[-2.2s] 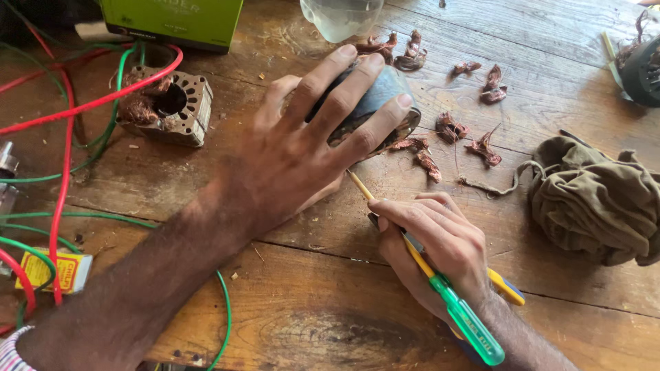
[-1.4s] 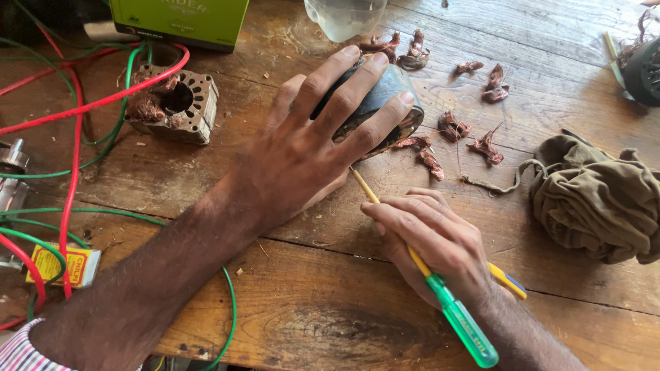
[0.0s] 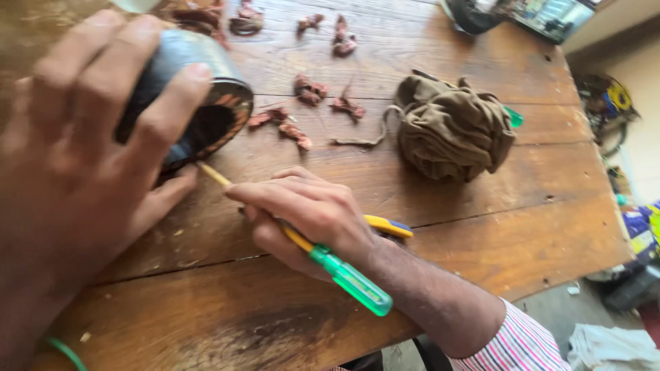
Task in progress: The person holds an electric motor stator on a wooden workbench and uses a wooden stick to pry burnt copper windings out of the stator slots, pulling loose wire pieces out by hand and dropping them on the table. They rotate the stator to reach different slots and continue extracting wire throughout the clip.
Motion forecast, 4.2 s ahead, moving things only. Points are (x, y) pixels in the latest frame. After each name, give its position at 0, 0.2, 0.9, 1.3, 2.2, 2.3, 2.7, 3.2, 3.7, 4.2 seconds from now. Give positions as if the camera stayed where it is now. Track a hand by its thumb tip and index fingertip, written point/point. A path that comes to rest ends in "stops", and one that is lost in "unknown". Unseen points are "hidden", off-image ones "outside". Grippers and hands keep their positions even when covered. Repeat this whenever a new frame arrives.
round black motor stator with copper windings: (184, 99) (181, 99) (179, 98) (181, 98) (195, 94) (197, 93) (203, 90) stops
screwdriver with green handle and yellow shaft: (307, 245) (305, 241) (299, 246) (299, 249) (311, 238) (313, 237) (325, 233) (319, 227) (330, 237) (332, 225)
left hand: (193, 177)/(201, 78) (181, 164)/(192, 77) (178, 165)/(192, 78) (188, 169)/(197, 74) (202, 172)/(207, 73) (204, 175)/(214, 74) (212, 172)/(228, 77) (213, 163)/(228, 73) (216, 162)/(232, 74) (217, 156)/(231, 78)
right hand: (263, 217)/(236, 191) (261, 217)/(236, 190) (251, 216)/(223, 189) (239, 215)/(227, 181) (250, 201)/(239, 175) (251, 201)/(241, 176) (259, 198)/(249, 175) (250, 195)/(241, 168) (260, 189)/(255, 176) (264, 185)/(261, 180)

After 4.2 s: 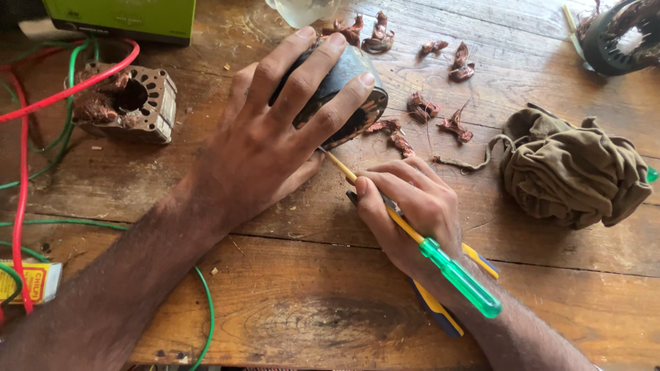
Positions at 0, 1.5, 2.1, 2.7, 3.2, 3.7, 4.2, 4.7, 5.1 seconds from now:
round black motor stator with copper windings: (332, 95) (321, 91) (309, 96) (305, 94) (303, 95) (309, 93) stops
screwdriver with green handle and yellow shaft: (417, 237) (408, 239) (383, 231) (392, 230) (391, 234) (388, 233) (391, 234) (391, 234) (385, 234)
left hand: (322, 153)/(362, 88) (306, 136)/(314, 121) (306, 156)/(297, 126) (305, 149)/(295, 119) (300, 147)/(283, 123) (298, 124)/(275, 114) (299, 134)/(277, 118) (297, 131)/(286, 104) (310, 127)/(290, 108)
right hand: (361, 186)/(358, 181) (352, 185)/(350, 177) (335, 188)/(339, 162) (349, 176)/(349, 152) (347, 178)/(347, 154) (343, 180)/(346, 157) (345, 179)/(347, 156) (346, 178)/(345, 154) (342, 182)/(345, 158)

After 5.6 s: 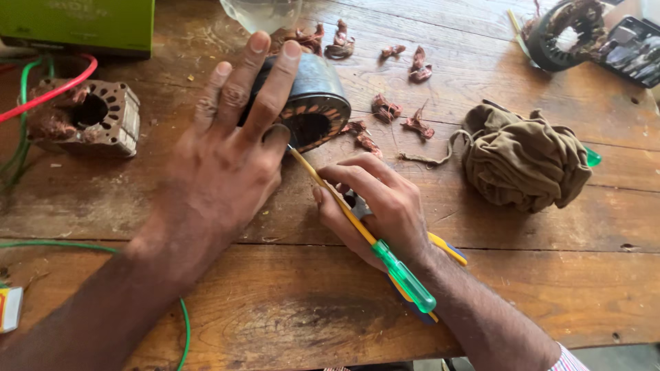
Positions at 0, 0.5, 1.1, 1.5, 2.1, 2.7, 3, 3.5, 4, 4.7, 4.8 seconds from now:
round black motor stator with copper windings: (299, 101) (302, 102) (303, 102) (302, 102) (302, 102) (292, 102) (285, 103) (284, 102) (285, 102) (303, 100) (303, 100)
screwdriver with green handle and yellow shaft: (370, 238) (377, 241) (371, 240) (371, 237) (361, 241) (347, 253) (337, 249) (337, 245) (344, 246) (371, 237) (369, 236)
left hand: (263, 145)/(278, 102) (279, 150)/(281, 123) (282, 154)/(286, 126) (280, 151)/(284, 118) (288, 153)/(277, 141) (274, 155)/(276, 151) (271, 145)/(274, 139) (270, 152)/(265, 142) (275, 165)/(262, 133) (281, 147)/(277, 124) (283, 148)/(277, 126)
right hand: (323, 192)/(325, 174) (326, 207)/(321, 179) (325, 208)/(319, 180) (323, 207)/(318, 179) (321, 208)/(299, 184) (315, 211)/(294, 184) (305, 215)/(287, 182) (303, 211)/(289, 180) (309, 208)/(297, 184) (324, 196)/(314, 177) (322, 195)/(312, 178)

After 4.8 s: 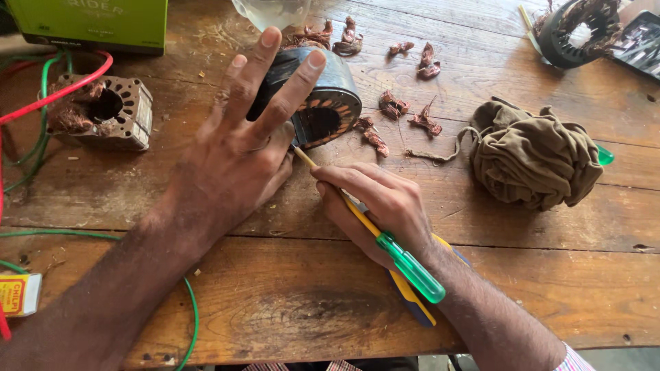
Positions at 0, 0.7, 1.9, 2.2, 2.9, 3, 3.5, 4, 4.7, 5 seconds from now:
round black motor stator with copper windings: (311, 97) (310, 97) (309, 97) (300, 97) (299, 98) (298, 98) (298, 97) (311, 96) stops
screwdriver with green handle and yellow shaft: (375, 232) (371, 228) (371, 227) (349, 231) (356, 231) (355, 230) (345, 236) (369, 236) (370, 234) (369, 229)
left hand: (291, 145)/(285, 122) (296, 147)/(284, 133) (305, 162)/(297, 132) (293, 166)/(284, 137) (292, 166)/(279, 131) (295, 168)/(283, 129) (285, 159)/(276, 136) (298, 148)/(290, 123) (301, 156)/(298, 122) (303, 155)/(296, 127)
right hand: (328, 191)/(319, 173) (325, 190)/(306, 165) (327, 190)/(309, 166) (315, 194)/(293, 163) (319, 199)/(299, 171) (316, 196)/(298, 164) (307, 188)/(300, 149) (325, 193)/(311, 152) (327, 191)/(309, 147) (324, 189)/(307, 147)

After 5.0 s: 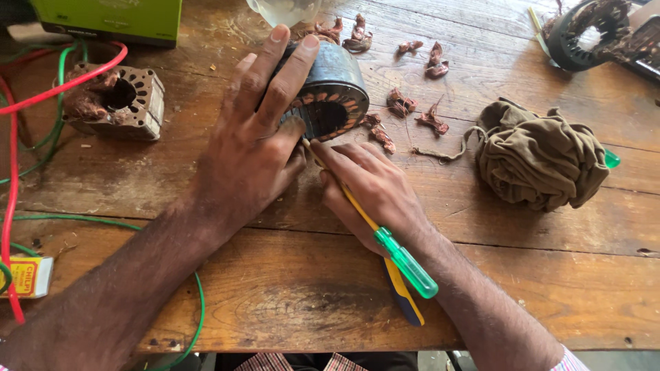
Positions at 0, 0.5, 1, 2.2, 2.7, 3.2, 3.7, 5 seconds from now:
round black motor stator with copper windings: (320, 91) (303, 93) (301, 95) (289, 90) (280, 72) (249, 63) (246, 62) (239, 72)
screwdriver with green handle and yellow shaft: (373, 226) (334, 234) (330, 238) (388, 240) (398, 222) (413, 199) (409, 190) (407, 193)
left hand: (309, 151)/(303, 123) (295, 157)/(289, 121) (288, 150)/(288, 117) (284, 141)/(262, 114) (256, 114)/(257, 98) (216, 115)/(235, 105) (256, 117)/(259, 97) (263, 73)/(244, 61)
right hand: (329, 185)/(314, 143) (304, 182)/(304, 152) (292, 178)/(296, 141) (342, 166)/(336, 149) (364, 139)/(362, 123) (393, 109)/(396, 89) (389, 106)/(393, 84) (383, 116)/(381, 99)

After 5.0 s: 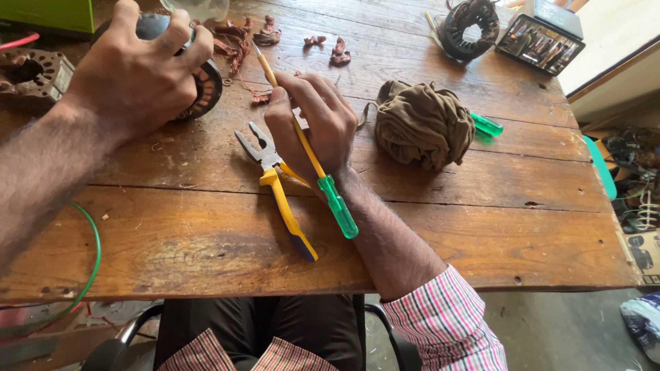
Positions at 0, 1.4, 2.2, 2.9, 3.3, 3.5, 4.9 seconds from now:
round black motor stator with copper windings: (163, 67) (216, 78) (190, 84) (181, 86) (182, 86) (174, 87) (217, 89)
screwdriver with green handle and yellow shaft: (315, 162) (294, 206) (285, 207) (274, 205) (276, 205) (276, 205) (287, 163)
left hand: (186, 67)/(166, 56) (231, 149)/(227, 59) (191, 131)/(187, 103) (184, 140)/(189, 96) (191, 134)/(182, 112) (173, 121)/(146, 100) (207, 128)/(176, 106)
right hand: (282, 91)/(277, 76) (252, 167)/(241, 141) (235, 153)/(239, 133) (220, 156)/(223, 135) (222, 157)/(225, 136) (220, 158)/(223, 136) (242, 137)/(262, 59)

